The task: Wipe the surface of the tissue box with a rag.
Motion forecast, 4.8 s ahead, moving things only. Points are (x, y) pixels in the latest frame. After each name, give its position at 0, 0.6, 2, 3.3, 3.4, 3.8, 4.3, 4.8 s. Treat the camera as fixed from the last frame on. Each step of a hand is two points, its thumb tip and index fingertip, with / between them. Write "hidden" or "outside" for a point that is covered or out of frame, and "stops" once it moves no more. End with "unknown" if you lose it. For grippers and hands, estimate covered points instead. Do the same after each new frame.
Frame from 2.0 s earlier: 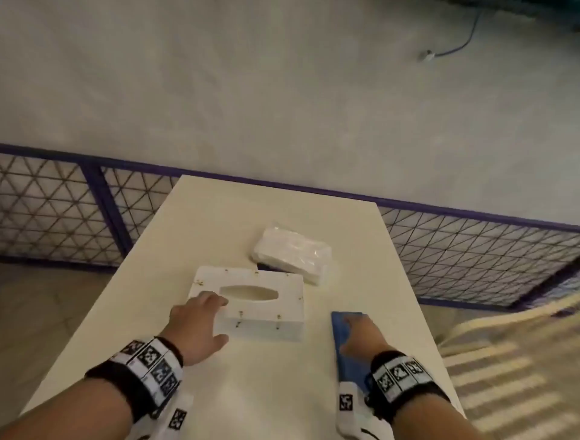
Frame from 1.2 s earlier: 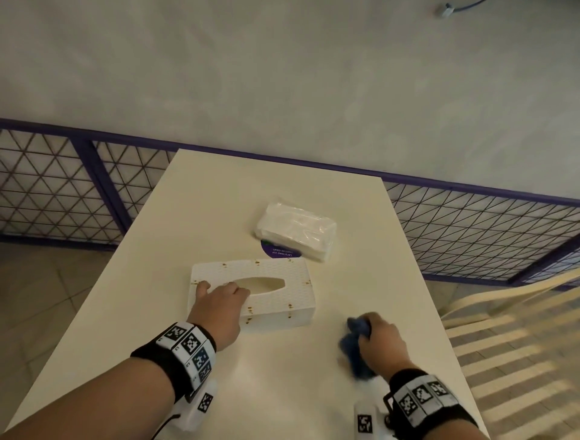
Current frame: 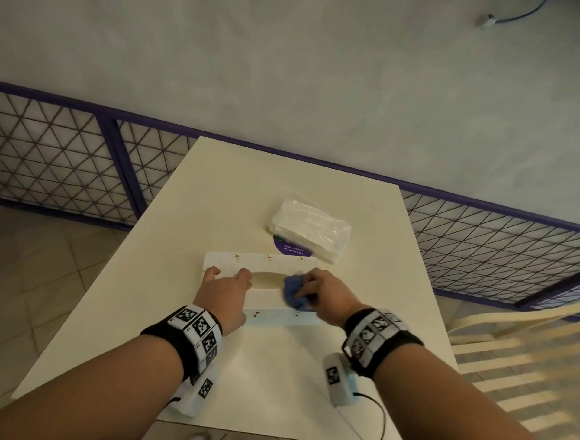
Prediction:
white plastic tissue box: (260, 288) (264, 287) (246, 276) (248, 285) (248, 286) (251, 288) (258, 297) (241, 294)
blue rag: (295, 291) (301, 275) (334, 302) (258, 269) (264, 291) (263, 272) (289, 337) (276, 288)
left hand: (239, 309)/(250, 276) (239, 303)/(258, 284) (287, 337)/(267, 304) (249, 343)/(257, 295) (250, 342)/(257, 298) (247, 347)/(258, 299) (228, 354)/(256, 310) (243, 330)/(239, 314)
right hand: (305, 305)/(299, 299) (308, 284)/(302, 277) (341, 294)/(331, 289) (265, 279)/(256, 263) (272, 302)/(261, 286) (269, 280)/(259, 266) (299, 334)/(283, 329) (284, 300)/(274, 290)

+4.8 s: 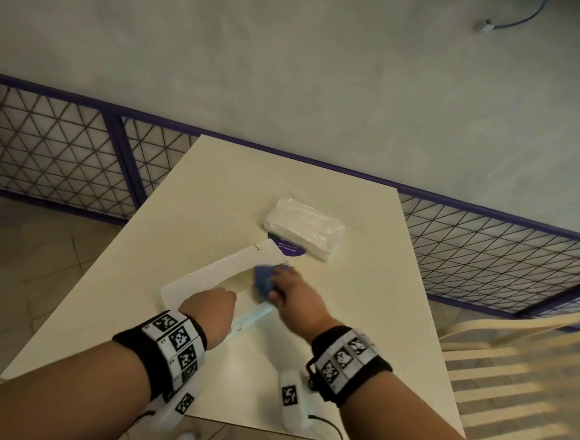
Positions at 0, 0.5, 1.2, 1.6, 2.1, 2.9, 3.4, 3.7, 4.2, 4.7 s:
blue rag: (265, 281) (247, 289) (266, 277) (245, 292) (260, 249) (257, 257) (196, 275) (230, 263) (203, 275) (198, 275)
left hand: (229, 321)/(227, 306) (228, 320)/(228, 302) (228, 322)/(230, 299) (228, 320)/(230, 298) (226, 323)/(231, 298) (232, 324)/(233, 289) (196, 334)/(173, 276) (195, 333)/(168, 272) stops
right hand: (271, 294)/(262, 284) (248, 307)/(241, 300) (276, 283)/(263, 271) (256, 301)/(242, 289) (258, 264)/(256, 250) (268, 263)/(257, 255) (198, 289)/(195, 282) (239, 270)/(228, 266) (210, 282)/(203, 276) (210, 279)/(202, 275)

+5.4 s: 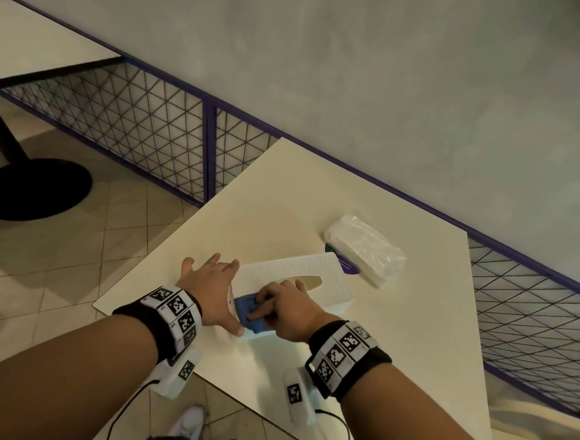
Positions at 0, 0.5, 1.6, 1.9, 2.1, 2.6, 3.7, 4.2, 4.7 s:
white plastic tissue box: (290, 289) (291, 291) (291, 294) (292, 293) (291, 292) (291, 292) (294, 293) (292, 294) (320, 293)
blue rag: (251, 312) (255, 311) (330, 287) (323, 282) (311, 275) (288, 264) (278, 305) (387, 314) (413, 326)
left hand: (248, 331)/(237, 259) (252, 330)/(236, 260) (256, 330)/(248, 264) (257, 330)/(249, 264) (257, 330)/(251, 265) (257, 331)/(252, 273) (258, 332)/(254, 270) (295, 310)/(295, 294) (314, 280)/(315, 285)
right hand: (264, 321)/(248, 313) (274, 320)/(254, 312) (327, 298)/(318, 289) (328, 290)/(322, 274) (312, 285)/(308, 270) (290, 276)/(286, 259) (290, 321)/(276, 308) (412, 306)/(405, 303) (443, 311)/(422, 318)

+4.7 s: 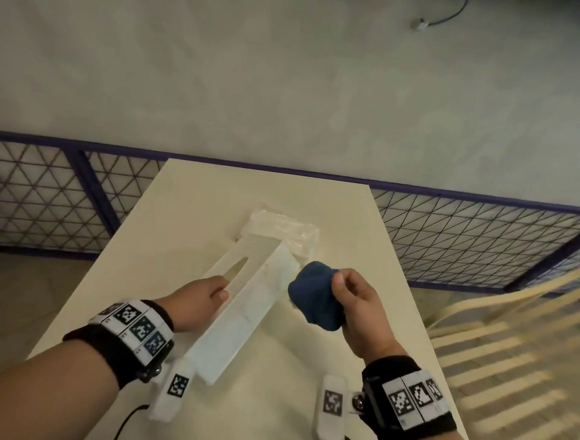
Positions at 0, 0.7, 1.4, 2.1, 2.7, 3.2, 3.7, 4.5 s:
white plastic tissue box: (237, 301) (250, 250) (252, 251) (244, 248) (233, 288) (197, 258) (232, 245) (238, 246)
blue rag: (316, 295) (254, 269) (246, 285) (235, 287) (291, 258) (257, 257) (283, 229) (227, 231)
left hand: (225, 291)/(230, 296) (234, 252)/(249, 252) (242, 245)/(260, 242) (231, 249)/(249, 245) (224, 283)/(238, 262) (244, 292)/(232, 218) (221, 272)/(218, 224) (222, 272)/(209, 229)
right hand: (331, 271)/(325, 283) (237, 288)/(245, 241) (228, 305)/(234, 257) (215, 332)/(220, 283) (284, 224)/(280, 213) (268, 228)/(259, 236) (287, 208)/(275, 204) (225, 260)/(217, 219)

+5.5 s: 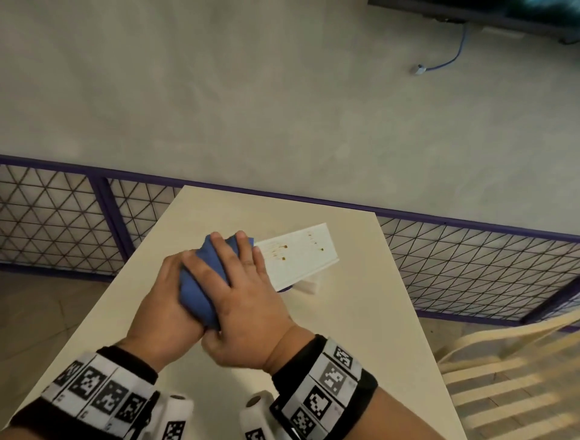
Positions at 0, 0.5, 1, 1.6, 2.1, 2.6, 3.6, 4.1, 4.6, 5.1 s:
white plastic tissue box: (272, 263) (246, 267) (255, 265) (256, 270) (271, 258) (281, 252) (243, 252) (240, 239) (263, 236) (256, 240)
blue rag: (207, 277) (270, 240) (241, 256) (250, 258) (213, 262) (231, 252) (312, 244) (308, 226) (232, 234) (244, 233)
left hand: (223, 304)/(209, 260) (199, 316)/(181, 263) (212, 316)/(190, 265) (215, 321)/(191, 268) (228, 287)/(216, 256) (237, 289)/(218, 247) (202, 295)/(187, 239) (201, 277)/(174, 218) (252, 256)/(238, 212) (246, 260)/(242, 242)
right hand: (201, 323)/(188, 250) (280, 261)/(273, 230) (234, 289)/(228, 248) (246, 278)/(240, 241) (199, 295)/(194, 256) (218, 279)/(214, 241) (311, 244)/(314, 216) (295, 259)/(299, 196) (230, 268)/(225, 208) (229, 247)/(234, 212)

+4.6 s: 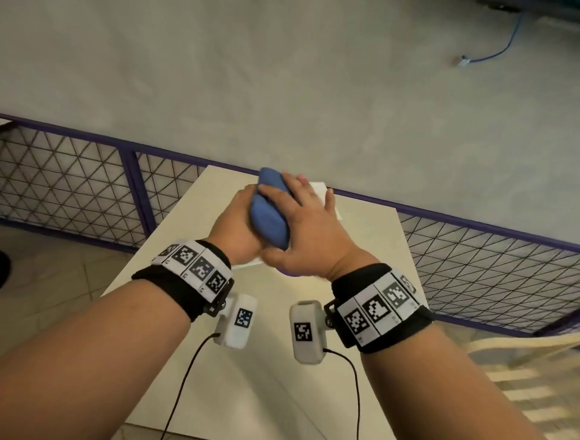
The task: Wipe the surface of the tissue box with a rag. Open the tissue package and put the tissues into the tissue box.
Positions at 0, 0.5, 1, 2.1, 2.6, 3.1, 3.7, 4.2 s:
white plastic tissue box: (290, 218) (283, 221) (281, 232) (273, 240) (270, 257) (234, 292) (257, 289) (262, 288)
blue rag: (270, 209) (282, 208) (280, 217) (246, 234) (316, 249) (350, 322) (345, 373) (353, 383)
left hand: (278, 236)/(268, 192) (272, 238)/(270, 221) (267, 259)/(261, 232) (248, 254)/(241, 229) (257, 287)/(245, 241) (260, 343)/(278, 290) (272, 331)/(296, 307) (257, 361)/(272, 354)
right hand: (259, 244)/(259, 186) (262, 223)/(267, 190) (266, 226)/(267, 198) (236, 253)/(229, 220) (323, 231)/(332, 203) (359, 310)/(341, 301) (347, 370)/(334, 356) (314, 295)/(317, 268)

